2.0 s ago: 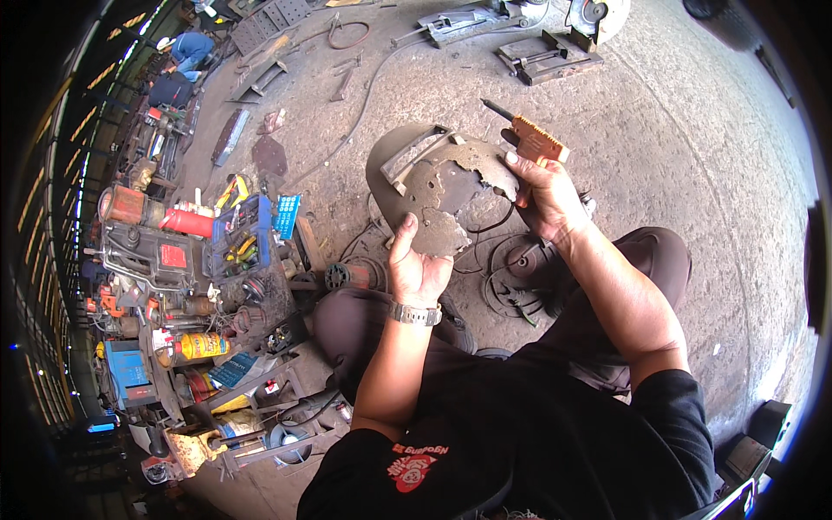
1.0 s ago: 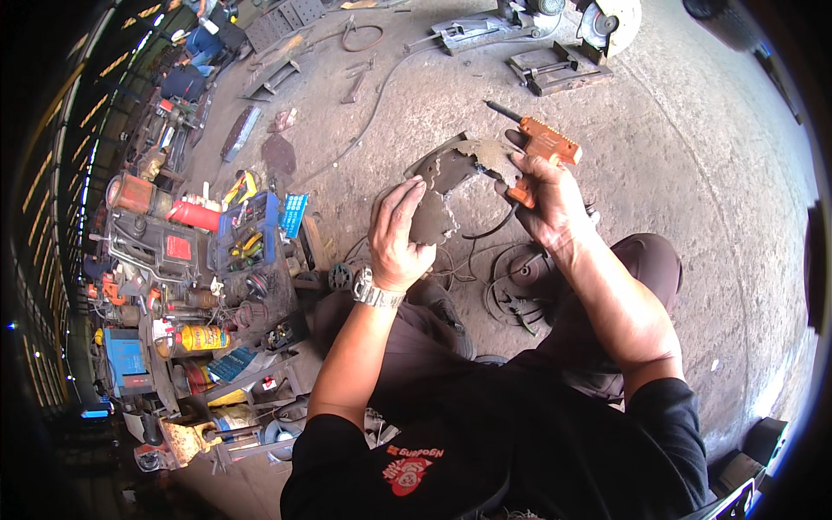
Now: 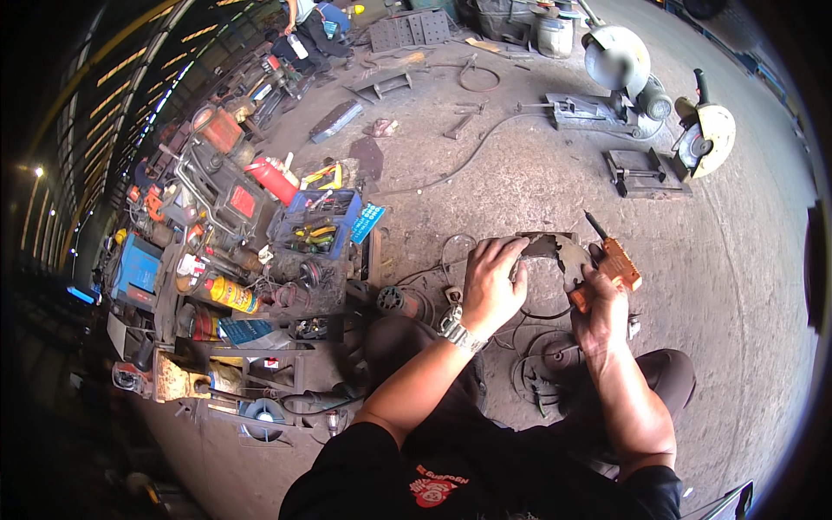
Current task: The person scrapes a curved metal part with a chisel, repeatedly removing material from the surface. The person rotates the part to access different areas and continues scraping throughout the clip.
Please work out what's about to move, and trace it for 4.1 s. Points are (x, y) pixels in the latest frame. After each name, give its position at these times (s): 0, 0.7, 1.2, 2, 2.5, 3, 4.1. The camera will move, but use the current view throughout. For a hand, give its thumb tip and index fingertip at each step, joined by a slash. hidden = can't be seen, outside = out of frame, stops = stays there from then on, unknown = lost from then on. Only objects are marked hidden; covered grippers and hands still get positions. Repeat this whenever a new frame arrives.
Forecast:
broken grey-brown welding mask shell: (546, 257) (544, 254) (543, 254) (553, 241) (514, 236) (531, 264) (511, 247)
orange pistol-grip tool with dark tip (soldering gun): (616, 263) (612, 270) (610, 271) (603, 277) (599, 289) (589, 271) (598, 276)
left hand: (520, 261)/(524, 239) (516, 254)/(522, 235) (511, 252)/(520, 235) (509, 244)/(541, 237) (498, 249)/(508, 248) (533, 273)/(537, 281) (521, 278)/(519, 263)
right hand: (589, 271)/(599, 246) (581, 277)/(590, 250) (578, 280)/(587, 252) (566, 294)/(582, 256) (571, 303)/(583, 274) (567, 280)/(582, 261) (581, 286)/(585, 271)

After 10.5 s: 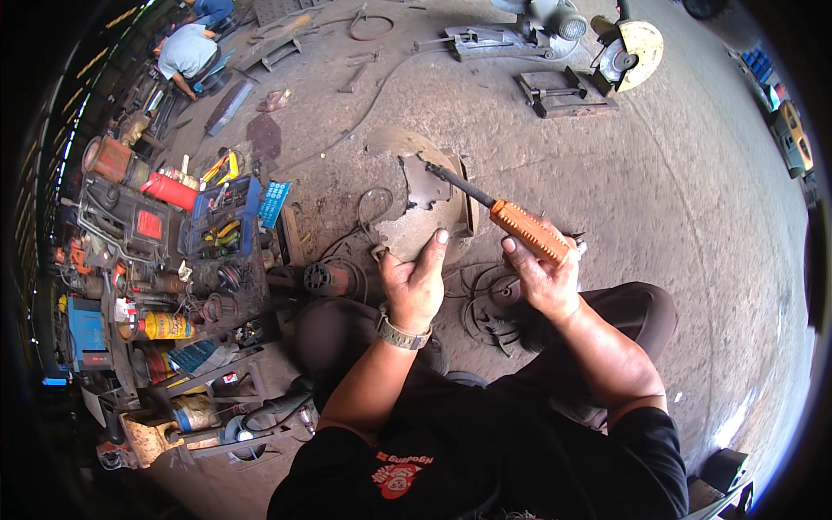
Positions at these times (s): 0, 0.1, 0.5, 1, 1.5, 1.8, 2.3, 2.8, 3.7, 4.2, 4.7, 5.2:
orange pistol-grip tool with dark tip (soldering gun): (523, 227) (523, 228) (520, 231) (518, 234) (517, 235) (516, 236) (515, 236) (515, 236) stops
right hand: (503, 246)/(506, 220) (503, 246)/(506, 220) (501, 249)/(507, 221) (497, 251)/(505, 224) (496, 253)/(502, 227) (494, 252)/(499, 229) stops

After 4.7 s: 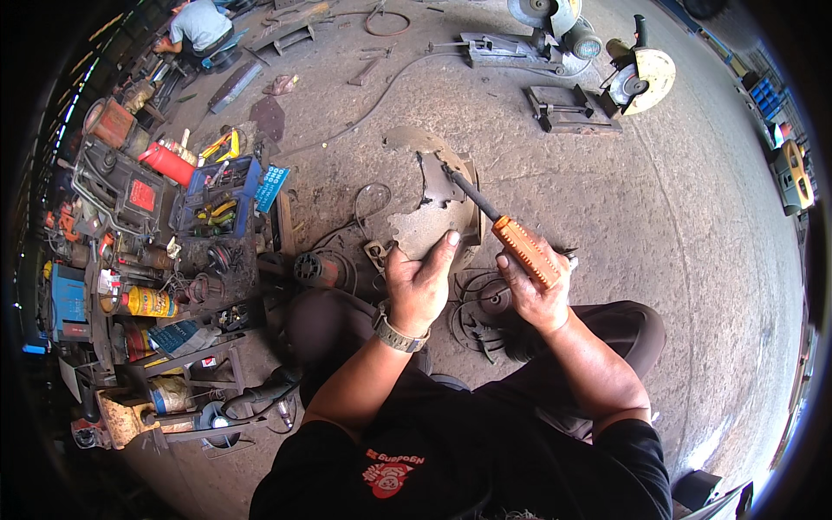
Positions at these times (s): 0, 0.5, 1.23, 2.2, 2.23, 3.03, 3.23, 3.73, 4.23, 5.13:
orange pistol-grip tool with dark tip (soldering gun): (520, 246) (518, 249) (514, 251) (506, 256) (507, 256) (512, 256) (510, 255) (514, 255) (515, 254) (525, 252)
right hand: (496, 262)/(504, 240) (495, 262)/(506, 236) (495, 264)/(509, 230) (497, 270)/(506, 233) (497, 270)/(506, 233) (500, 267)/(510, 235) (498, 266)/(509, 232) (499, 269)/(512, 233) (498, 270)/(509, 240) (506, 266)/(521, 231)

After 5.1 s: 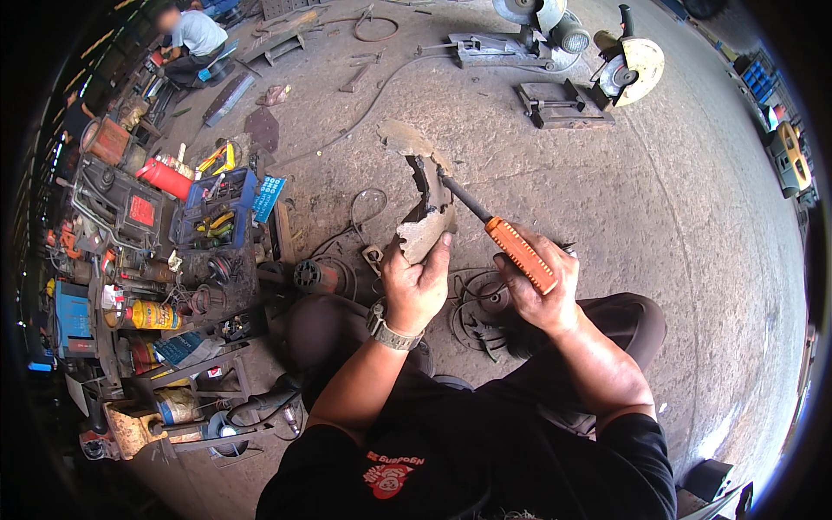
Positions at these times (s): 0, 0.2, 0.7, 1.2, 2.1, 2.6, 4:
broken grey-brown welding mask shell: (428, 190) (424, 199) (427, 189) (407, 188) (406, 187) (410, 191) (438, 198)
orange pistol-grip tool with dark tip (soldering gun): (515, 248) (518, 257) (519, 245) (510, 241) (519, 239) (535, 231) (550, 225)
left hand: (445, 237)/(439, 225) (443, 243)/(436, 228) (450, 237)/(446, 219) (442, 234)/(437, 214) (441, 230)/(432, 212) (439, 226)/(433, 210) (459, 232)/(457, 221)
right hand: (498, 263)/(509, 227) (502, 268)/(512, 234) (505, 257)/(511, 225) (500, 252)/(502, 220) (506, 251)/(511, 222) (516, 245)/(521, 224) (531, 236)/(532, 224)

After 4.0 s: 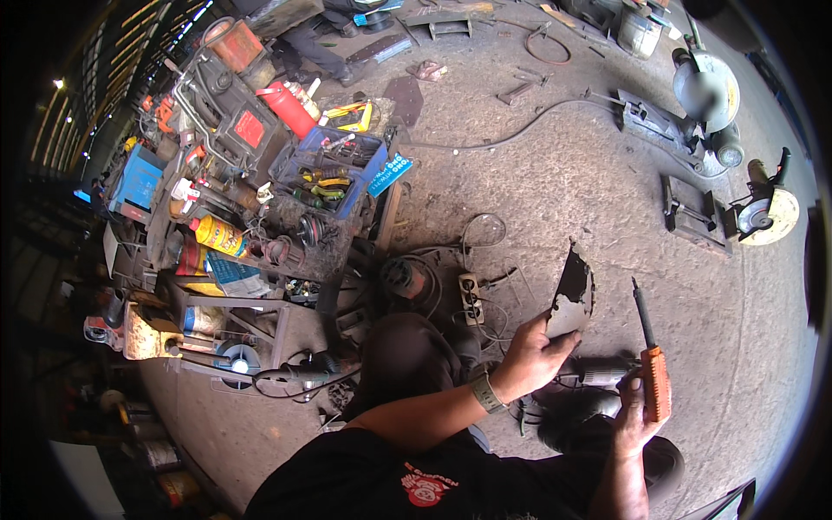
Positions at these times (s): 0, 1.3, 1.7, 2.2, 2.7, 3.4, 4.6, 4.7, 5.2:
broken grey-brown welding mask shell: (573, 291) (579, 304) (580, 310) (582, 316) (572, 288) (568, 287) stops
orange pistol-grip tool with dark tip (soldering gun): (654, 376) (668, 360) (672, 368) (671, 374) (645, 376) (615, 370) (608, 374) stops
left hand: (576, 336)/(579, 323) (582, 345)/(585, 333) (580, 356)/(581, 345) (583, 355)/(584, 342) (565, 328)/(567, 313) (559, 332)/(560, 317) (562, 332)/(565, 316) (563, 333)/(566, 316) (558, 328)/(561, 311)
right hand: (634, 379)/(639, 363) (650, 366)/(653, 352) (653, 373)/(655, 361) (652, 376)/(656, 366) (619, 381)/(635, 365) (596, 378)/(623, 350) (596, 388)/(624, 351) stops

